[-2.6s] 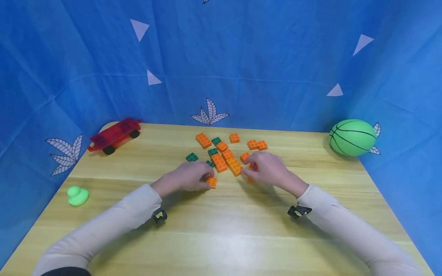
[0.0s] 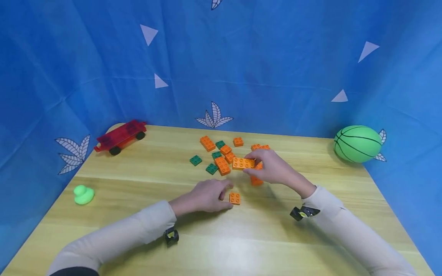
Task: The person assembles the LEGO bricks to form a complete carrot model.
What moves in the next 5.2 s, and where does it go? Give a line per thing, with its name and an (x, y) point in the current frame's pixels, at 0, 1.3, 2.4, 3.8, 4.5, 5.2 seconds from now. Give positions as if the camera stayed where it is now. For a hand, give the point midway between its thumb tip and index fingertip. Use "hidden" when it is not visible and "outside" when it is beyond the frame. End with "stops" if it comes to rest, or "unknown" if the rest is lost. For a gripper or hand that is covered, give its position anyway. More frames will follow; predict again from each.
long yellow-orange brick: (243, 163) (237, 191) (235, 195) (235, 195) (233, 190) (233, 192)
right hand: (244, 166) (239, 196) (238, 200) (238, 199) (235, 195) (235, 196)

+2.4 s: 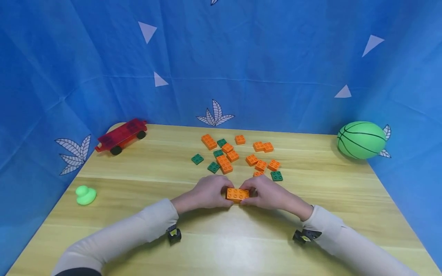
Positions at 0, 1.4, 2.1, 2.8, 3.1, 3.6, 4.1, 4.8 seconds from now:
left hand: (235, 198) (235, 197) (234, 193) (234, 195) (233, 194) (233, 194) (226, 177) (231, 167)

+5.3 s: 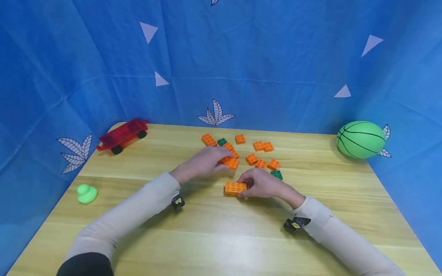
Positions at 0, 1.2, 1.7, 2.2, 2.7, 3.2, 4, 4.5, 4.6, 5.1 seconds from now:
long orange brick: (229, 162) (220, 178) (221, 181) (222, 181) (221, 182) (222, 182) (221, 182) (218, 181) stops
left hand: (234, 164) (226, 180) (228, 182) (228, 182) (228, 184) (228, 184) (228, 186) (226, 185) stops
right hand: (239, 192) (233, 186) (233, 187) (233, 187) (233, 188) (233, 187) (233, 188) (230, 187) (229, 187) (223, 146)

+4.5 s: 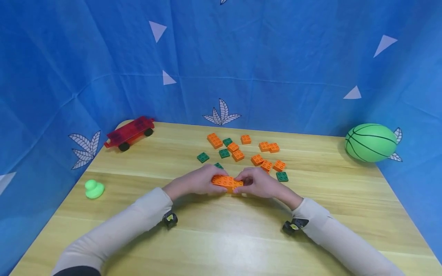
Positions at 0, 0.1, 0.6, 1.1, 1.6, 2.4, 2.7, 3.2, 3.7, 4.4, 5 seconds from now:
long orange brick: (215, 140) (215, 140) (215, 140) (215, 140) (213, 140) (240, 142) (252, 157) (250, 179) stops
right hand: (235, 187) (234, 187) (228, 145) (220, 140) (218, 141) (238, 144) (249, 159) (247, 180) (245, 182) stops

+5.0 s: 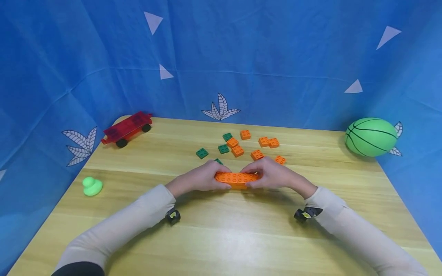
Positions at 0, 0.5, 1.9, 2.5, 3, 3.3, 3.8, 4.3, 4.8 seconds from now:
long orange brick: (226, 177) (226, 178) (227, 178) (233, 180) (236, 181) (236, 182) (232, 179) (226, 177) (225, 178)
long orange brick: (248, 178) (248, 179) (248, 179) (254, 181) (256, 182) (256, 182) (252, 179) (247, 177) (245, 178)
small square orange brick: (238, 151) (238, 151) (238, 151) (238, 151) (239, 152) (235, 156) (230, 154) (221, 161) (219, 167)
left hand: (234, 183) (234, 183) (235, 182) (235, 153) (242, 152) (240, 156) (236, 155) (226, 163) (223, 169)
right hand: (244, 179) (243, 180) (241, 181) (244, 184) (247, 186) (247, 185) (243, 183) (238, 181) (233, 179)

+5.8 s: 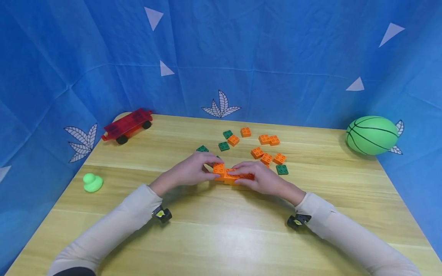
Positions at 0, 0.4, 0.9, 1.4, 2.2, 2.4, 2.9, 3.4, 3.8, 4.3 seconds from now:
left hand: (223, 170) (225, 172) (225, 172) (225, 172) (225, 172) (227, 175) (223, 176) (231, 179) stops
right hand: (233, 177) (233, 178) (233, 177) (233, 178) (233, 177) (233, 178) (241, 175) (243, 173) (271, 146) (274, 139)

